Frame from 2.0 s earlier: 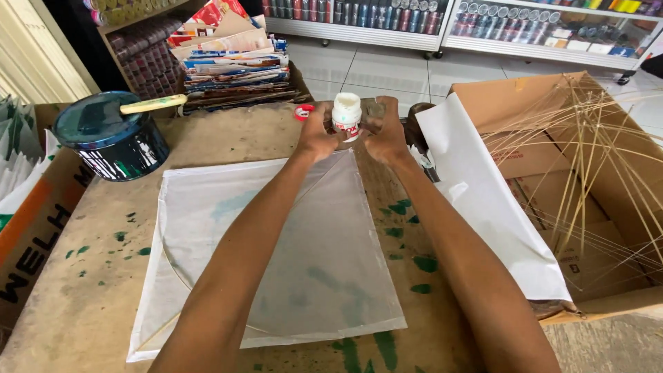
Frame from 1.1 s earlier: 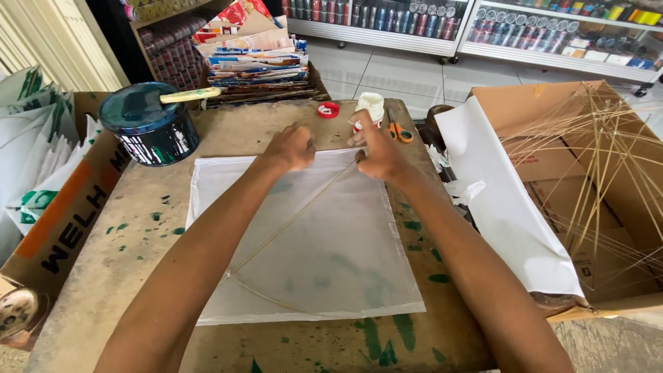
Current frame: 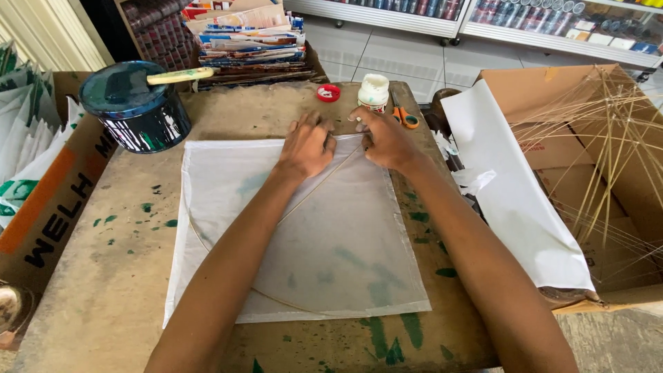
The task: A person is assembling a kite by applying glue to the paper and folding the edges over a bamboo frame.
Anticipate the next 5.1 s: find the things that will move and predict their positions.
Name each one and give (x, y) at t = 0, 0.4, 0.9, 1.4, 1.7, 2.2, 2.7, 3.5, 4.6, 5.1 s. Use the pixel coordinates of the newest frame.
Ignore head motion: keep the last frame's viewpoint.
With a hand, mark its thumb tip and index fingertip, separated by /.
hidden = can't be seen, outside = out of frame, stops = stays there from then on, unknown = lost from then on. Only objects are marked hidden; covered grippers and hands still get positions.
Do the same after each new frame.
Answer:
white paper kite with bamboo frame: (294, 226) (293, 226) (295, 225) (294, 225) (295, 225) (293, 221) (291, 215) (269, 228) (292, 252) (286, 256)
left hand: (332, 138)/(332, 133) (330, 141)/(332, 134) (330, 140)/(332, 136) (337, 134)/(334, 133) (339, 133)/(338, 133) (337, 123)/(338, 123) (334, 110)/(334, 110) (278, 115)/(283, 116) (247, 119)/(251, 126) (239, 125)/(239, 132)
right hand: (367, 139)/(352, 121) (360, 141)/(344, 124) (361, 146)/(337, 120) (366, 141)/(341, 115) (373, 129)/(351, 107) (377, 121)/(372, 96) (366, 115)/(376, 80) (314, 122)/(333, 83) (253, 151)/(246, 99) (251, 153)/(252, 101)

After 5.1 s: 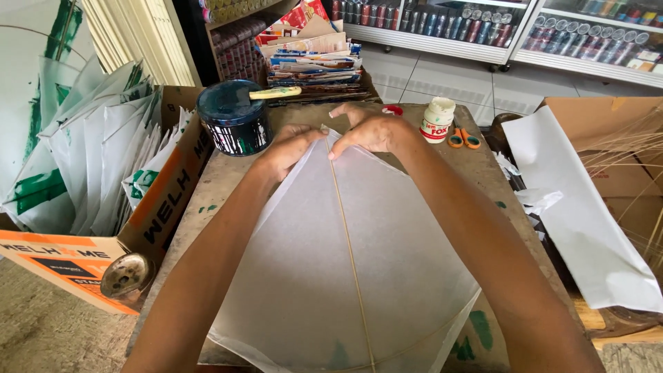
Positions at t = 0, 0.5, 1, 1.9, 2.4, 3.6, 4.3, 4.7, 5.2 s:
white paper kite with bamboo frame: (350, 252) (382, 245) (381, 247) (364, 251) (352, 246) (350, 244) (355, 247) stops
left hand: (330, 132)/(328, 138) (318, 146)/(317, 147) (292, 161)/(288, 163) (262, 182)/(263, 168) (255, 184)/(257, 173) (255, 193)/(262, 177) (257, 193)/(263, 178) (253, 192)/(261, 180) (258, 190)/(261, 181)
right hand: (334, 157)/(333, 113) (327, 164)/(325, 125) (304, 176)/(295, 123) (299, 194)/(287, 164) (283, 190)/(266, 161) (278, 175)/(263, 155) (270, 184)/(255, 162) stops

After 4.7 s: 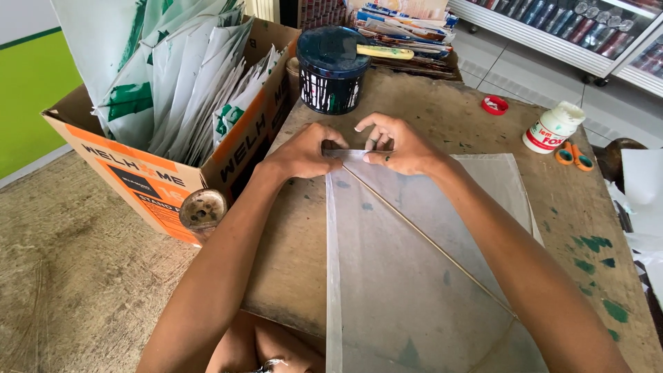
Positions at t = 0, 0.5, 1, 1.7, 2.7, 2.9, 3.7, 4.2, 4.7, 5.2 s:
left hand: (341, 161)/(349, 150) (346, 159)/(348, 150) (336, 159)/(345, 151) (336, 158)/(345, 153) (324, 150)/(339, 148) (324, 153)/(338, 148) (328, 154)/(340, 151) (330, 155)/(340, 152) (332, 156)/(343, 154) (340, 155)/(340, 152)
right hand: (365, 160)/(356, 131) (359, 158)/(350, 130) (361, 158)/(349, 130) (355, 160)/(346, 131) (347, 170)/(344, 134) (347, 170)/(344, 134) (348, 169)/(343, 134) (346, 169)/(344, 141) (354, 163)/(349, 141) (353, 164)/(350, 141)

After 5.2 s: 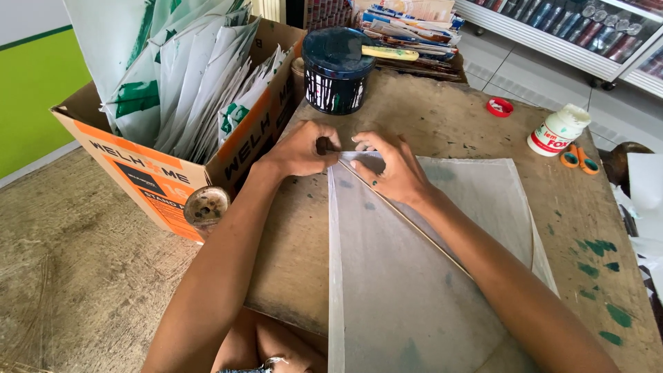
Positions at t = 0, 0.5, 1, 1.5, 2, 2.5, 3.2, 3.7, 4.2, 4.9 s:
left hand: (342, 155)/(342, 152) (341, 159)/(342, 154) (339, 161)/(341, 156) (338, 160)/(345, 159) (335, 159)/(341, 163) (325, 151)/(344, 144) (349, 156)/(350, 152) (364, 174)/(368, 160) (374, 177)/(382, 160) (433, 179)/(433, 161)
right hand: (355, 163)/(353, 141) (356, 164)/(353, 142) (364, 164)/(352, 143) (372, 168)/(353, 142) (371, 168)/(351, 143) (371, 168)/(352, 142) (374, 168)/(357, 138) (405, 167)/(388, 125) (431, 174)/(414, 135) (465, 177)/(457, 139)

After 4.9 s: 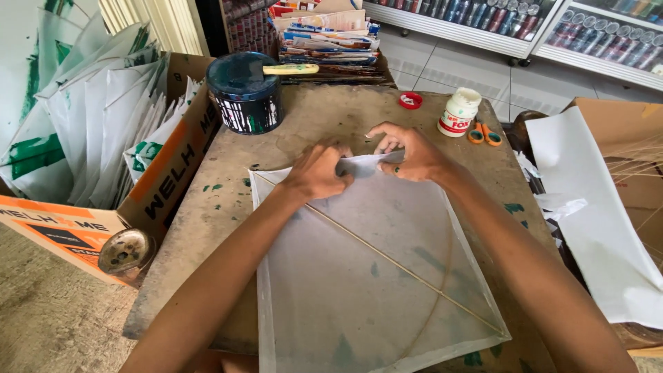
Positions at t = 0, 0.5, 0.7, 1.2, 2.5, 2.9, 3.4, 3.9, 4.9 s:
left hand: (352, 176)/(352, 160) (360, 173)/(361, 163) (368, 174)/(368, 161) (367, 172)/(368, 160) (383, 167)/(382, 158) (388, 165)/(385, 158) (392, 164)/(387, 155) (391, 165)/(388, 156) (413, 160)/(404, 155)
right hand: (383, 169)/(368, 136) (406, 169)/(391, 136) (410, 166)/(394, 135) (407, 153)/(391, 132) (410, 159)/(398, 137) (428, 147)/(412, 130) (423, 157)/(410, 138) (423, 157)/(409, 140) (427, 148)/(413, 133)

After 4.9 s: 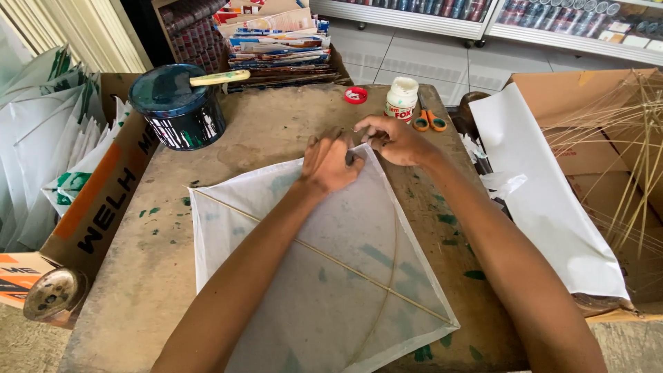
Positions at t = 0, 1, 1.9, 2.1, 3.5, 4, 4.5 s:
left hand: (357, 157)/(349, 153) (355, 159)/(351, 152) (337, 169)/(326, 158) (323, 175)/(317, 165) (302, 202)/(300, 193) (367, 194)/(370, 184) (408, 193)/(397, 204)
right hand: (371, 142)/(356, 129) (371, 151)/(358, 130) (374, 152)/(352, 138) (375, 152)/(348, 138) (384, 148)/(361, 132) (384, 159)/(377, 128) (397, 153)/(384, 119)

